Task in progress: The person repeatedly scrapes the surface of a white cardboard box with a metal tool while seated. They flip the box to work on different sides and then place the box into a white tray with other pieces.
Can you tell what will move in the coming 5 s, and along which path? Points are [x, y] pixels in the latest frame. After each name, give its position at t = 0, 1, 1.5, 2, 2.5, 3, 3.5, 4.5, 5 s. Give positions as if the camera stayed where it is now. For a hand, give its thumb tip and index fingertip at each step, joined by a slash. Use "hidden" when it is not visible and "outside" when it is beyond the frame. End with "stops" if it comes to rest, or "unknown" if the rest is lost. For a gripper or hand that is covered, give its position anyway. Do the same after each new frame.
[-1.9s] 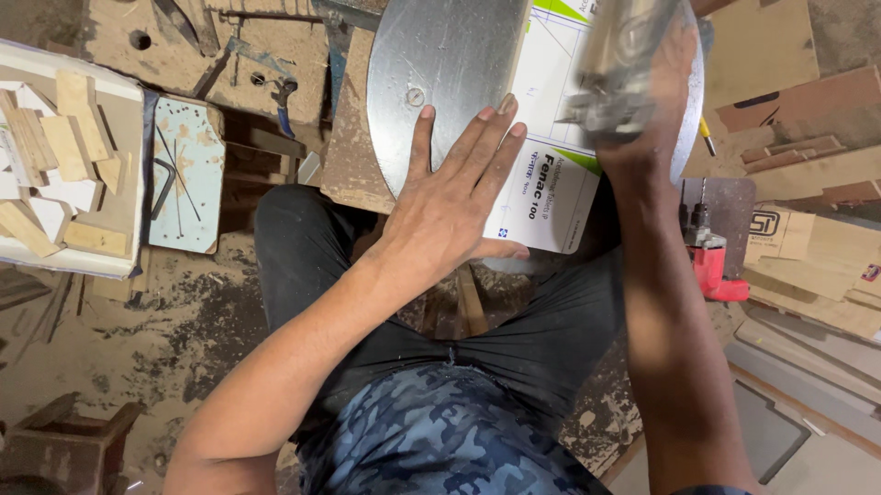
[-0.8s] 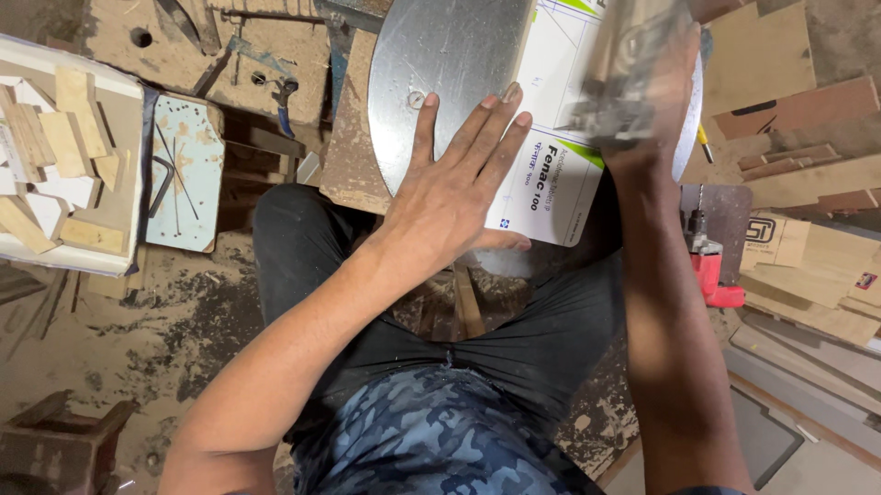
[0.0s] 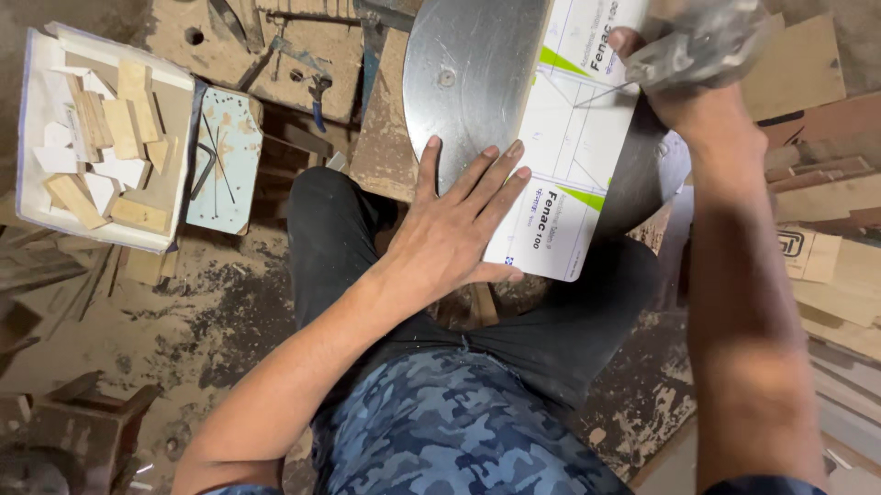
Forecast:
white Fenac-printed board: [578, 117] [524, 159] [597, 190] [594, 174] [594, 169] stops
left hand: [514, 285]/[519, 170] [477, 232]/[484, 115] [524, 249]/[537, 132] [499, 223]/[517, 110] [501, 221]/[520, 105] [504, 219]/[522, 101] stops
right hand: [637, 49]/[658, 16] [632, 187]/[653, 168] [551, 258]/[579, 183] [553, 238]/[603, 139] [553, 236]/[605, 138] stops

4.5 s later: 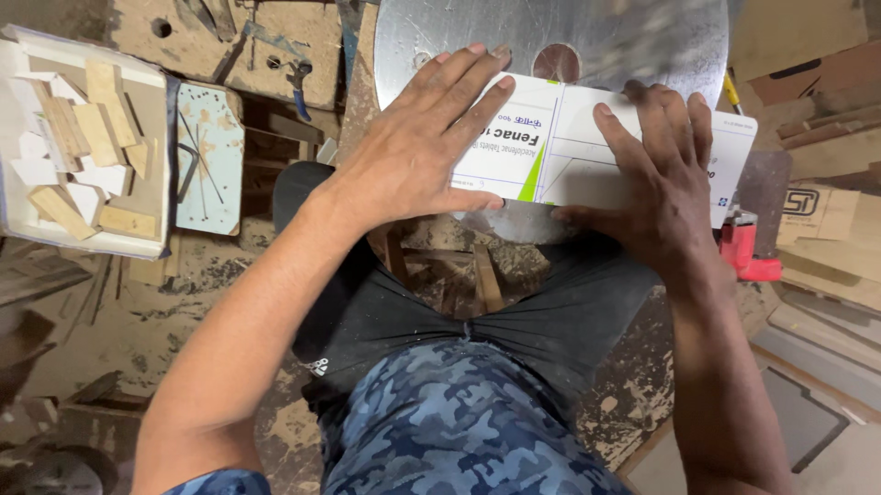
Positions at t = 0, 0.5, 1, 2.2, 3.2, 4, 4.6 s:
white Fenac-printed board: [589, 144] [591, 151] [589, 143] [586, 129] [592, 120] [595, 107] [592, 103]
left hand: [496, 216]/[503, 81] [493, 217]/[509, 80] [496, 209]/[507, 72] [497, 197]/[503, 57] [501, 183]/[512, 45] [504, 174]/[520, 39] [503, 170]/[531, 39]
right hand: [553, 219]/[602, 113] [555, 223]/[599, 116] [552, 218]/[601, 108] [556, 206]/[607, 100] [563, 193]/[613, 94] [561, 181]/[617, 89] [564, 179]/[617, 68]

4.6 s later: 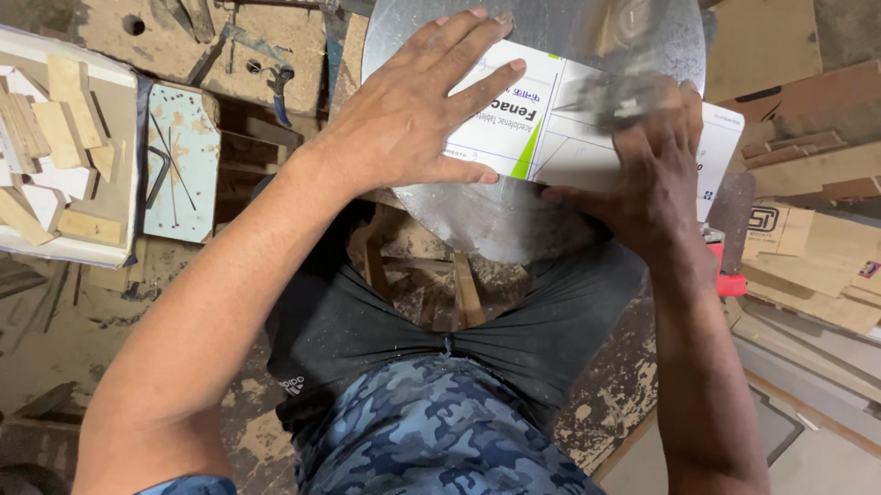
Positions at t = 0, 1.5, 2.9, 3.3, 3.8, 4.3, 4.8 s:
white Fenac-printed board: [578, 127] [587, 101] [591, 81] [592, 73] [593, 70] stops
left hand: [490, 189]/[520, 62] [495, 162]/[532, 47] [501, 141]/[542, 37] [502, 139]/[540, 36] [503, 132]/[545, 32] [504, 126]/[549, 28] [504, 130]/[549, 35]
right hand: [549, 198]/[602, 93] [552, 179]/[606, 76] [554, 163]/[617, 47] [557, 156]/[612, 62] [562, 155]/[612, 62] [565, 151]/[620, 67] [577, 147]/[625, 70]

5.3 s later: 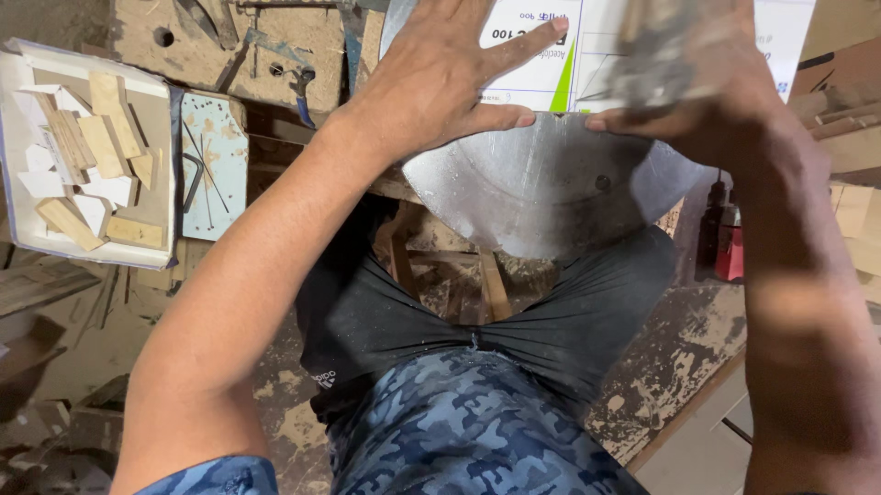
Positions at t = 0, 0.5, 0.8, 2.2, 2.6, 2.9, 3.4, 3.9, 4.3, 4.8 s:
white Fenac-printed board: [608, 52] [601, 53] [589, 50] [576, 72] [629, 92] [649, 99] [683, 108] [591, 252] [492, 236] [499, 213]
small white board offcut with green corner: hidden hidden hidden hidden [470, 155] [504, 320] hidden hidden hidden hidden
left hand: [524, 127]/[553, 29] [525, 130]/[542, 32] [530, 132]/[538, 36] [545, 129]/[516, 58] [510, 210]/[466, 130] [512, 352]/[507, 283] [593, 283]/[595, 260] [576, 255]/[525, 196] [581, 278]/[533, 172] [562, 287]/[565, 180]

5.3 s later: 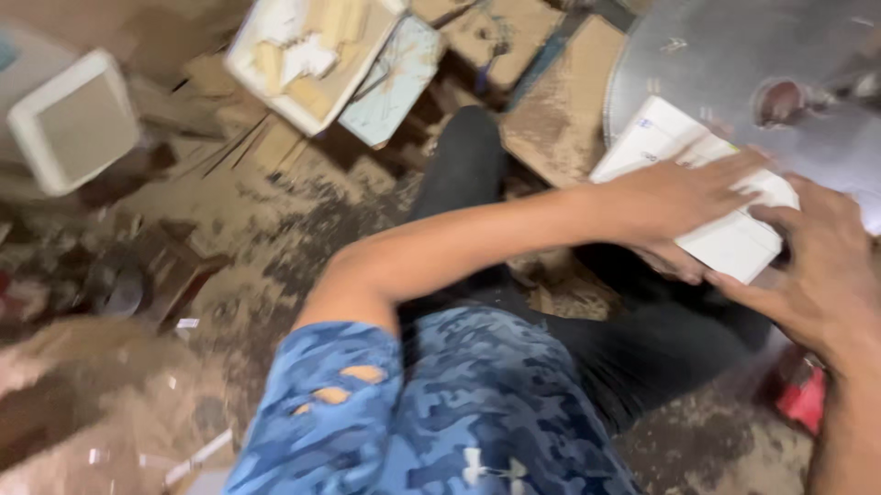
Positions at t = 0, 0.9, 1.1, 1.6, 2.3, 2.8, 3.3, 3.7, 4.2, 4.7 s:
white Fenac-printed board: [688, 190] [734, 165] [734, 162] [735, 161] [737, 161] [740, 158] stops
left hand: [678, 270]/[759, 173] [652, 204]/[732, 112] [655, 203]/[733, 111] [653, 201]/[736, 110] [656, 203]/[737, 110] [661, 201]/[738, 107] stops
right hand: [719, 276]/[761, 208] [730, 247]/[805, 159] [730, 248]/[802, 157] [733, 252]/[802, 156] [738, 251]/[803, 155] [738, 245]/[805, 153] [728, 249]/[800, 151] [725, 248]/[798, 153] [738, 242]/[805, 147] [737, 241]/[811, 148]

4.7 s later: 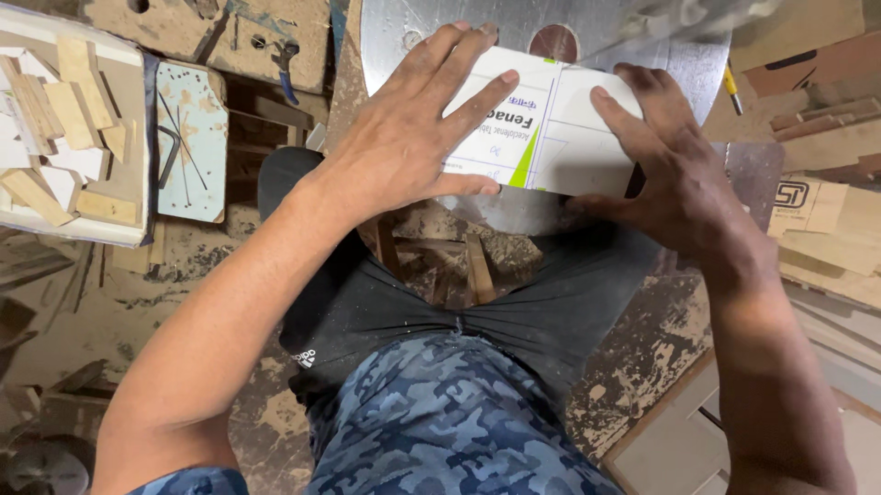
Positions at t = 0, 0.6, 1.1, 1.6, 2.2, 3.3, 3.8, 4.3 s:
white Fenac-printed board: [542, 124] [540, 113] [543, 105] [546, 98] [548, 91] [552, 75] [553, 66] [555, 59]
left hand: [491, 198]/[511, 76] [491, 186]/[512, 63] [494, 182]/[515, 55] [495, 177]/[516, 48] [498, 167]/[517, 36] [503, 153]/[523, 21] [505, 144]/[528, 11] [504, 136]/[537, 14]
right hand: [581, 204]/[598, 99] [577, 200]/[599, 87] [578, 192]/[603, 82] [582, 187]/[603, 75] [585, 178]/[613, 71] [593, 164]/[618, 58] [590, 159]/[617, 65] [593, 156]/[618, 67]

